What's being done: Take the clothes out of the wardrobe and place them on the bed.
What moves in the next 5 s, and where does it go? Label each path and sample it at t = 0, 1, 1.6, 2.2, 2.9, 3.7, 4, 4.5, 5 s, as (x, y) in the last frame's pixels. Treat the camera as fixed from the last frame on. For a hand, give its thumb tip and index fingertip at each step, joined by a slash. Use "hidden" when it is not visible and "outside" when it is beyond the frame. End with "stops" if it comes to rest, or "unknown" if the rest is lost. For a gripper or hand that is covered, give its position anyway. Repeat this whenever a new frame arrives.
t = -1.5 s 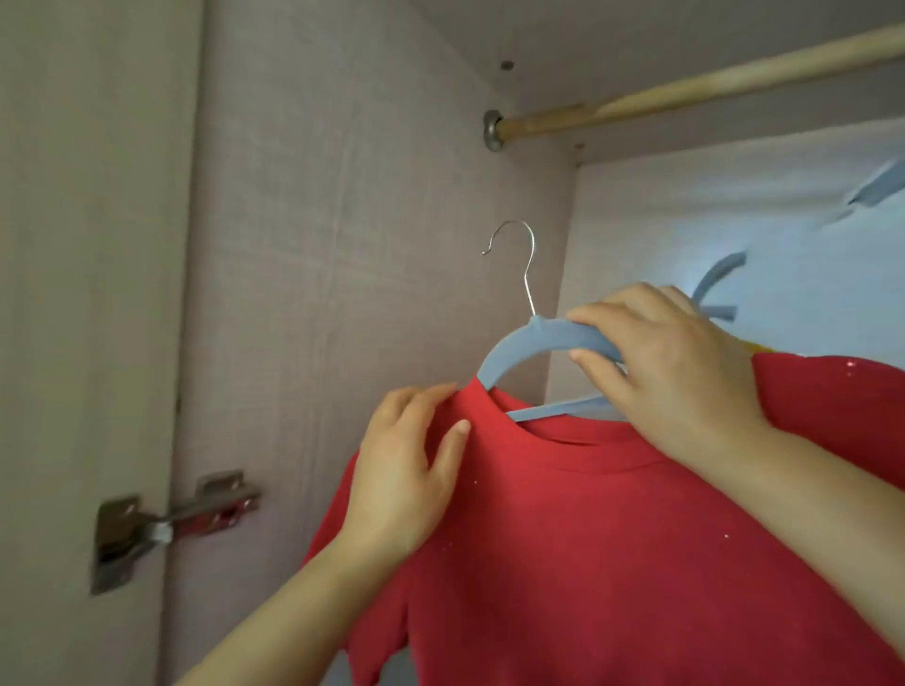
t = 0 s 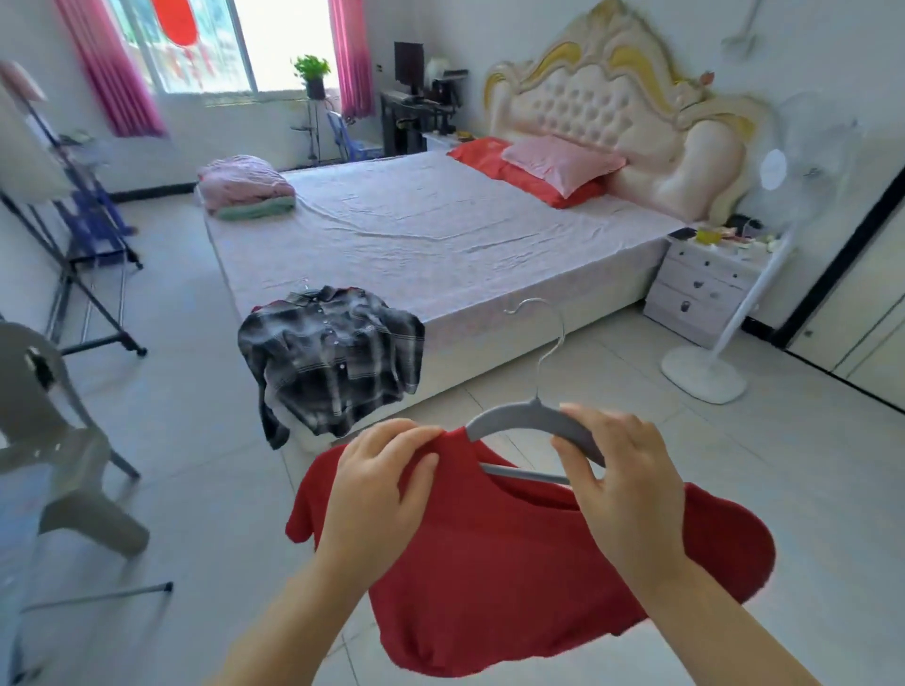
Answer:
red top on hanger: (502, 559) (368, 351) (331, 328) (330, 346) (362, 328) stops
left hand: (431, 452)/(440, 429) (309, 269)/(309, 257) (275, 245)/(275, 241) (271, 263)/(268, 259) (298, 246)/(294, 242) (417, 283)/(437, 281) (477, 375)/(514, 376) outside unknown
right hand: (558, 442)/(570, 410) (358, 246)/(354, 231) (313, 236)/(310, 227) (302, 253)/(301, 250) (332, 262)/(336, 257) (430, 319)/(454, 318) (462, 448)/(504, 455) outside unknown

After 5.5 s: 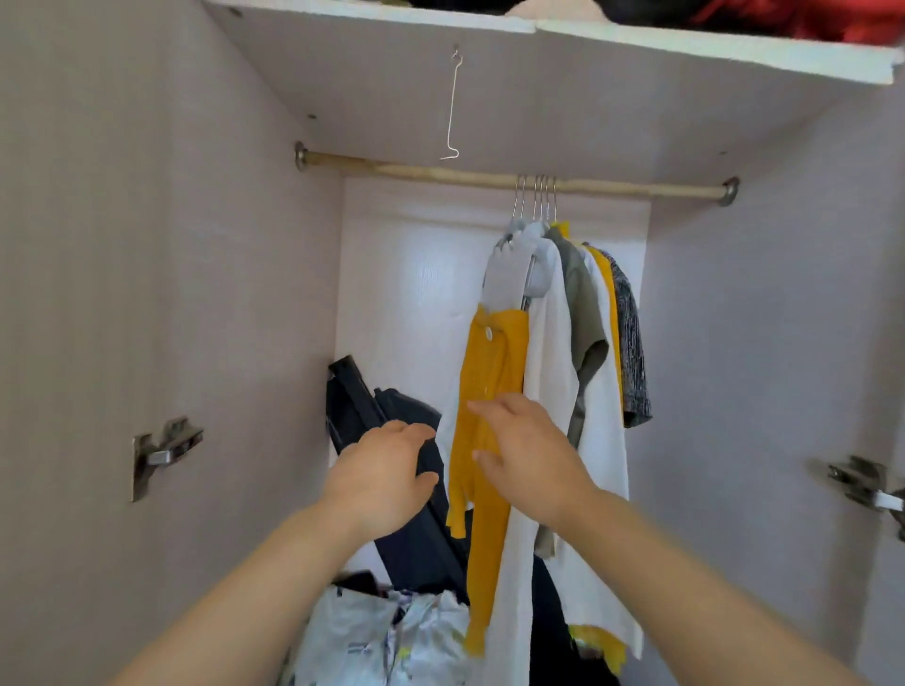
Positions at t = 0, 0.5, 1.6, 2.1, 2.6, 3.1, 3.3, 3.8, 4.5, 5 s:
yellow and white sweater on hanger: (491, 396) (491, 396) (503, 342) (424, 417) (323, 662) outside hidden hidden hidden hidden
left hand: (438, 463)/(436, 413) (449, 311)/(442, 280) (461, 231)/(454, 206) (373, 307)/(376, 296) (259, 579)/(241, 568) unknown
right hand: (471, 438)/(463, 389) (489, 285)/(481, 256) (515, 219)/(516, 206) (417, 288)/(415, 273) (316, 508)/(307, 493) outside unknown

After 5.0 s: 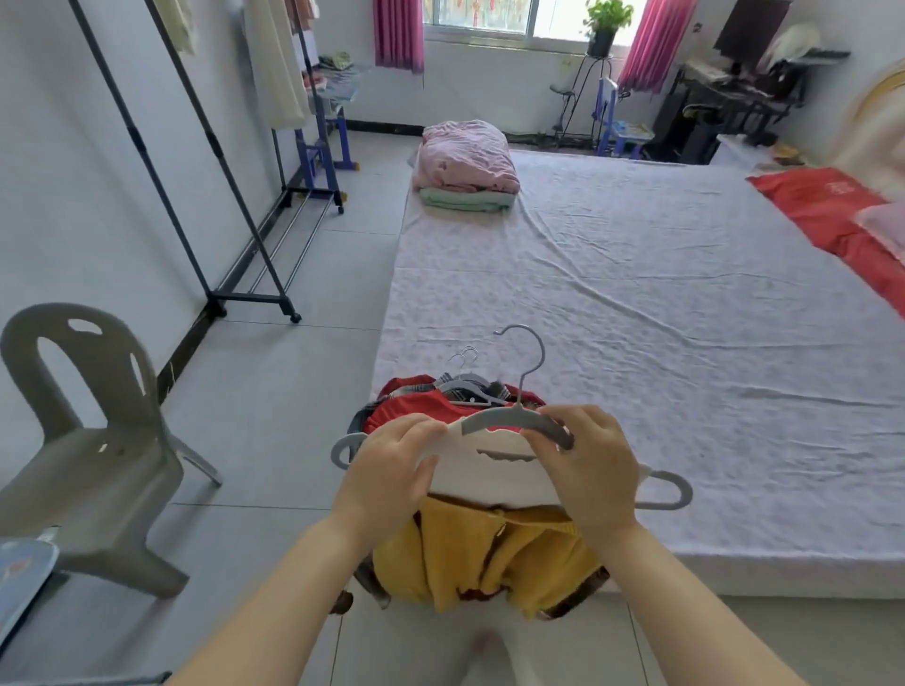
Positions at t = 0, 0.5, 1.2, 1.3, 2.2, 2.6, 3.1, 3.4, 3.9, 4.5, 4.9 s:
yellow and white sweater on hanger: (488, 537) (482, 456) (478, 466) stops
left hand: (432, 457)/(444, 426) (444, 355)/(441, 328) (478, 360)/(480, 343) (495, 360)/(500, 343) unknown
right hand: (524, 430)/(538, 413) (490, 324)/(493, 312) (534, 386)/(541, 376) (555, 389)/(565, 381) unknown

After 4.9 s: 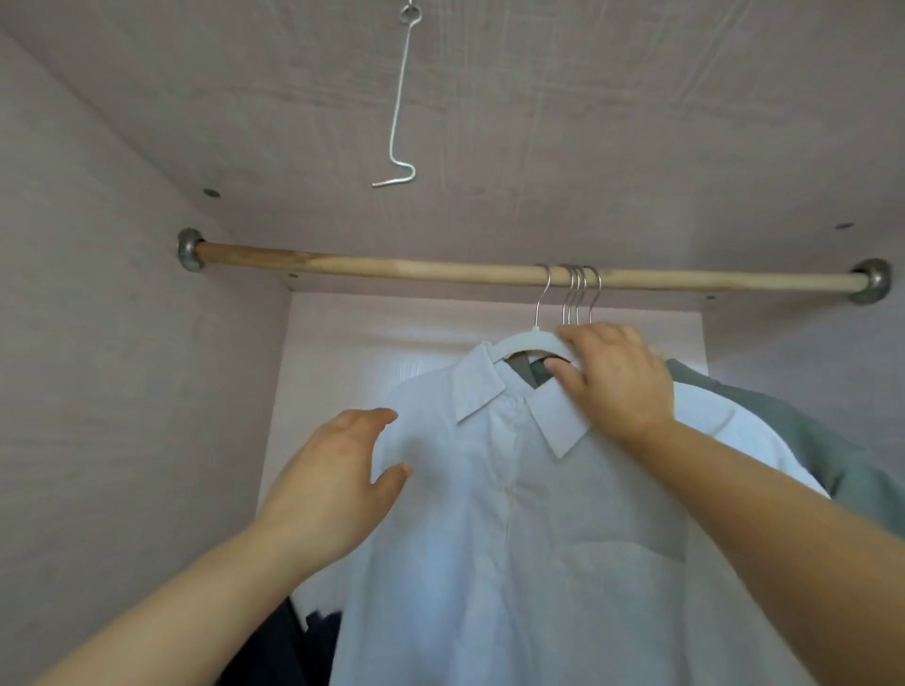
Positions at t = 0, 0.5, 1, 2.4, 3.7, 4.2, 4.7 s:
white collared shirt on hanger: (516, 545) (474, 503) outside hidden hidden hidden hidden
left hand: (409, 450)/(396, 390) (394, 354)/(375, 295) outside unknown
right hand: (549, 356)/(560, 325) (505, 296)/(505, 271) (218, 580)/(216, 523) unknown

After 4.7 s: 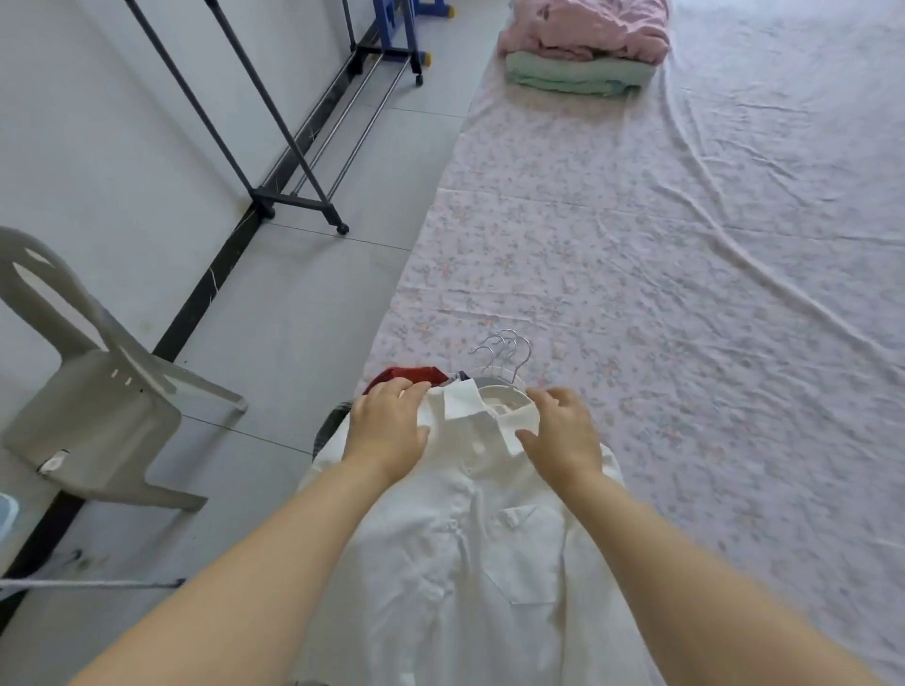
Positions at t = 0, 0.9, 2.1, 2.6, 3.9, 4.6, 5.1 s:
left hand: (426, 415)/(425, 369) (534, 615)/(563, 573) unknown
right hand: (521, 423)/(529, 385) outside unknown

